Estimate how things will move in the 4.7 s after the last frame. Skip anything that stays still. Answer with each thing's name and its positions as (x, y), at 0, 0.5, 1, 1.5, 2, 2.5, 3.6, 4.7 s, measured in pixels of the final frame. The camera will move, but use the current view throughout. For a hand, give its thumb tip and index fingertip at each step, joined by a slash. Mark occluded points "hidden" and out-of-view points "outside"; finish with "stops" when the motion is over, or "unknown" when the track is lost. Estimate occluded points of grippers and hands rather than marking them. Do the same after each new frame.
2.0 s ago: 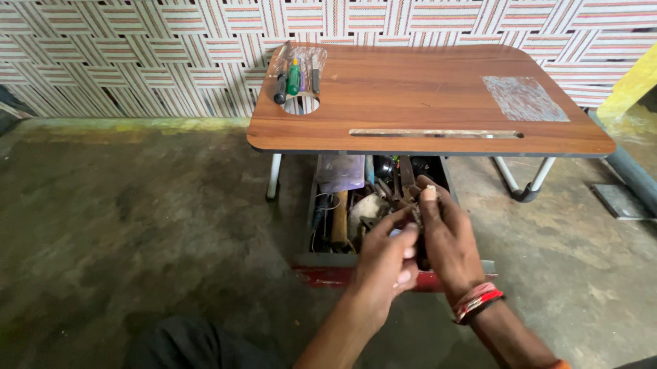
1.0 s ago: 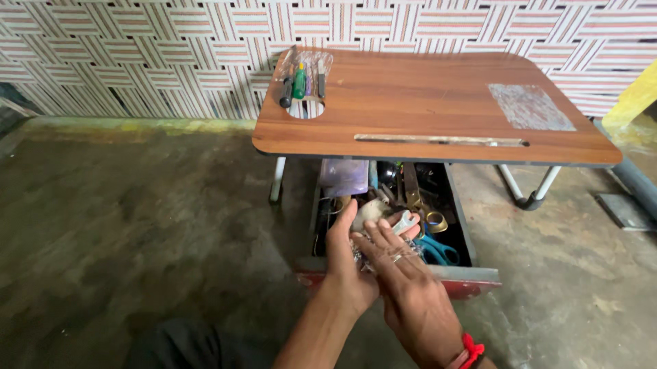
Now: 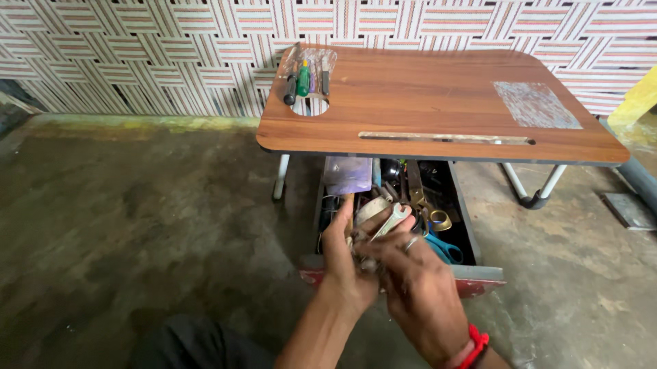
silver open-ended wrench: (381, 236) (380, 235) (390, 217) (393, 255) (384, 252) (375, 261) hidden (357, 242)
dark patterned rag: (370, 258) (373, 252) (408, 229) (397, 237) (388, 226) (389, 246) (382, 236) (371, 280)
left hand: (345, 201)/(392, 208) (344, 204)/(375, 202) (384, 223)/(390, 215) (373, 214)/(396, 205) (360, 205)/(381, 194) (357, 203)/(375, 189) (353, 206)/(370, 188) (348, 207)/(367, 194)
right hand: (395, 265)/(368, 240) (388, 256)/(372, 239) (415, 199)/(409, 190) (391, 226)/(396, 210) (385, 220)/(389, 205) (374, 233)/(380, 220) (375, 234)/(380, 221) (366, 266)/(369, 247)

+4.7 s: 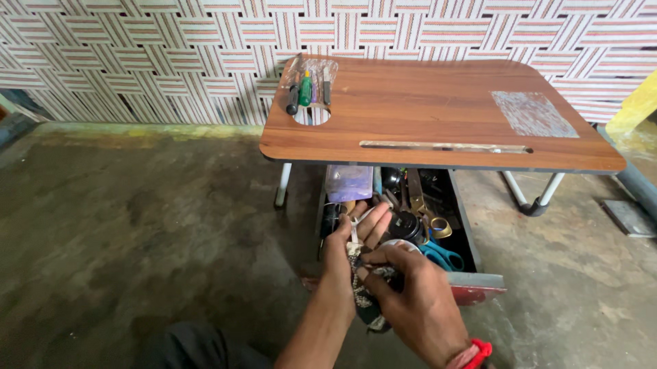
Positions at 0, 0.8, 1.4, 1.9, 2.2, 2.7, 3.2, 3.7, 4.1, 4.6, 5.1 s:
silver open-ended wrench: (356, 249) (380, 257) (367, 250) (361, 252) (362, 251) (354, 251) (346, 252) (335, 236) (350, 213) (354, 117) (349, 111)
dark patterned rag: (371, 287) (393, 255) (383, 279) (380, 287) (376, 261) (381, 261) (384, 263) (409, 266) (370, 232) (371, 148) (358, 143)
left hand: (347, 215)/(366, 202) (369, 217)/(394, 206) (352, 210)/(376, 203) (344, 212)/(369, 200) (345, 208)/(363, 194) (356, 224)/(376, 207) (319, 205)/(346, 191) (307, 187)/(337, 179) (324, 169)/(357, 163) (344, 123)/(344, 117) (332, 128)/(339, 108)
right hand: (365, 273)/(368, 255) (385, 233)/(393, 221) (371, 258)/(382, 251) (376, 277)/(381, 253) (369, 253)/(379, 239) (371, 239)/(380, 226) (388, 260)/(389, 245) (409, 281)/(403, 253) (350, 222)/(362, 212) (350, 115)/(365, 127) (346, 116)/(346, 107)

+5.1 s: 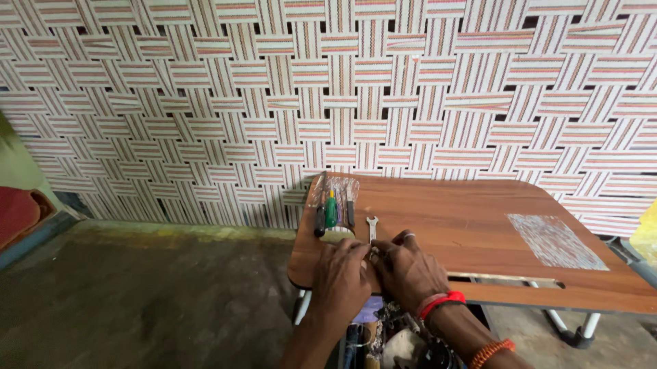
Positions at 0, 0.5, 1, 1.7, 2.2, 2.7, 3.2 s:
silver open-ended wrench: (372, 235) (360, 214) stops
dark patterned rag: (385, 282) (383, 274) (383, 270) (383, 277) (446, 315) outside outside
left hand: (360, 267)/(366, 246) (357, 248)/(358, 228) (362, 256)/(358, 235) (364, 255)/(357, 234) (430, 310)/(429, 292) outside/(440, 343) (447, 350)/(429, 325)
right hand: (373, 256)/(373, 244) (364, 232)/(360, 218) (357, 227)/(359, 213) (362, 230)/(362, 212) (440, 301)/(450, 289) outside/(507, 368) outside/(513, 363)

